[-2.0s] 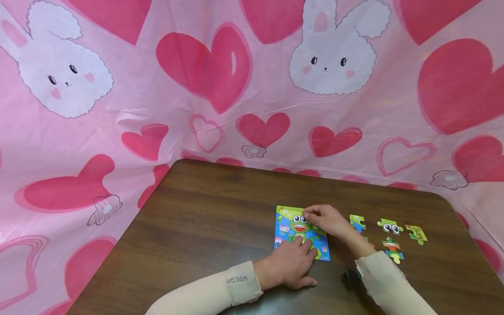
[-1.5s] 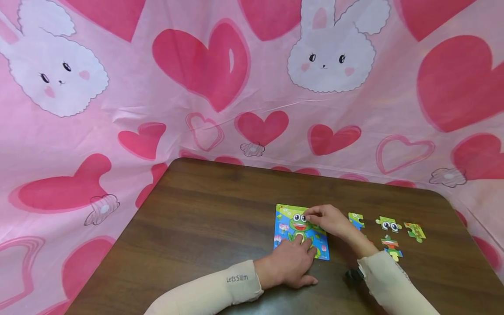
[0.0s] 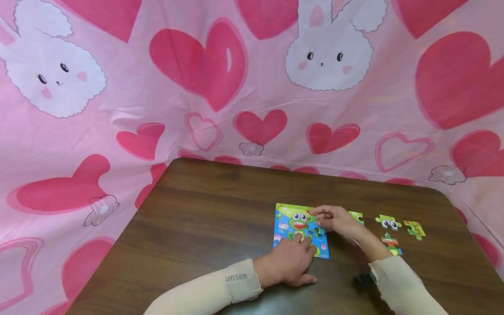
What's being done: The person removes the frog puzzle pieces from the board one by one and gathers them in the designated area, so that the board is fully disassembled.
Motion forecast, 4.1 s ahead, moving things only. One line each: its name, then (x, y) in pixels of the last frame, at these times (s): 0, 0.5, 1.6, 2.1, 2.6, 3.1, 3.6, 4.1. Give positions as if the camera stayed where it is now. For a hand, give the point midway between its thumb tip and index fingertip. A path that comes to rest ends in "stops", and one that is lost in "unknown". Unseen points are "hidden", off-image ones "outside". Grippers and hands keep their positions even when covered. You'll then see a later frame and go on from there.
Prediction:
blue puzzle piece with green patches: (318, 229) (336, 223) (387, 228) (413, 243) (420, 249) (427, 254) stops
right hand: (314, 220) (332, 215) (384, 223) (409, 236) unknown

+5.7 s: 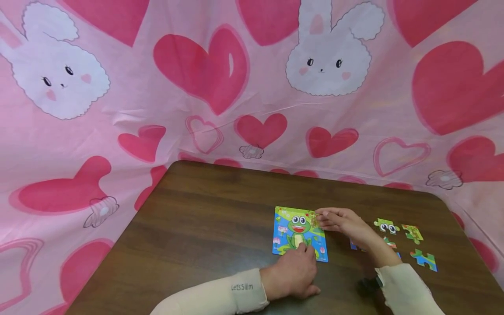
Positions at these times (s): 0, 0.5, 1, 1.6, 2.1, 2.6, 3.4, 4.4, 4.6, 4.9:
blue corner puzzle piece with lily pad: (280, 246) (280, 246) (280, 246) (280, 246) (281, 245) (284, 229) (333, 231) (368, 258) (371, 262) (368, 268)
left hand: (316, 283) (315, 285) (315, 284) (315, 282) (315, 281) (316, 280) (316, 275) (315, 270) stops
right hand: (322, 214) (300, 216) (285, 221) (280, 226) (280, 235) (288, 221) (330, 221) (364, 246) (365, 250) (362, 256)

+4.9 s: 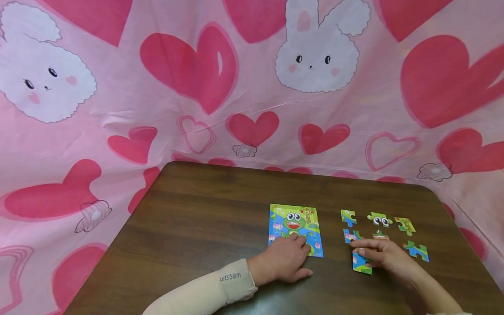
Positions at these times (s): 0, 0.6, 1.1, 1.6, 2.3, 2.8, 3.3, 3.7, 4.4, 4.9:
green frog belly puzzle piece: (293, 234) (293, 234) (293, 234) (293, 234) (293, 234) (293, 234) (293, 234) (293, 234) (289, 244) (288, 243)
left hand: (310, 267) (310, 267) (310, 267) (310, 268) (313, 271) (316, 276) (317, 276) (316, 276) stops
right hand: (356, 250) (355, 253) (358, 252) (365, 246) (350, 224) (317, 215) (292, 219) (283, 224) (280, 231) (284, 236)

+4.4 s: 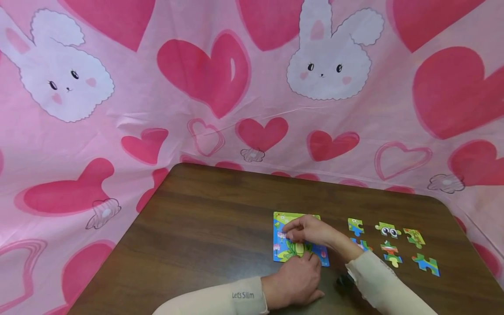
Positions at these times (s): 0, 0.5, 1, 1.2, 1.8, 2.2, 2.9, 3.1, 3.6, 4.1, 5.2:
green frog belly puzzle piece: (298, 249) (296, 249) (295, 247) (294, 245) (299, 237) (321, 233) (363, 246) (380, 255) (408, 279) (410, 287) (410, 289)
left hand: (321, 284) (318, 282) (318, 282) (318, 281) (319, 282) (318, 273) (296, 246) stops
right hand: (286, 236) (290, 241) (291, 244) (292, 245) (294, 228) (314, 221) (356, 233) (371, 241) (397, 267) (399, 279) (392, 244)

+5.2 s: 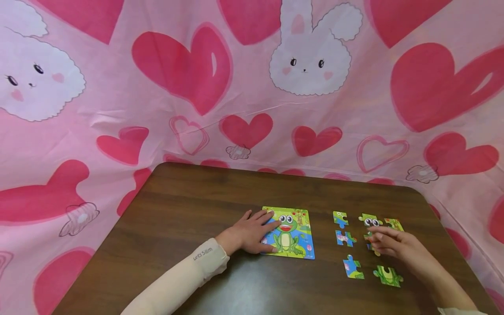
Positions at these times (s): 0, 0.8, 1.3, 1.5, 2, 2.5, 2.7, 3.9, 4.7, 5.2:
right hand: (374, 235) (326, 222) (302, 222) (296, 223) (288, 227) (286, 232) (289, 234) (292, 233) (293, 238) (302, 233)

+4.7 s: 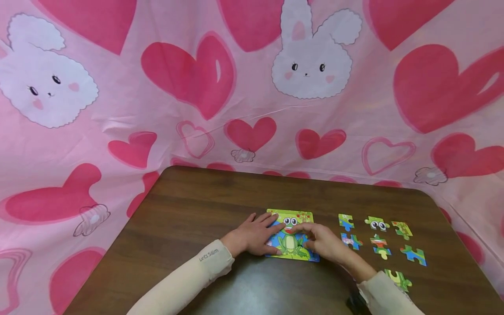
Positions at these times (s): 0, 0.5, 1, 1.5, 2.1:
blue corner puzzle piece with pink flower: (311, 253) (312, 245) (345, 241) (383, 250) (424, 273)
right hand: (297, 240) (306, 235) (341, 227) (378, 234) (418, 256)

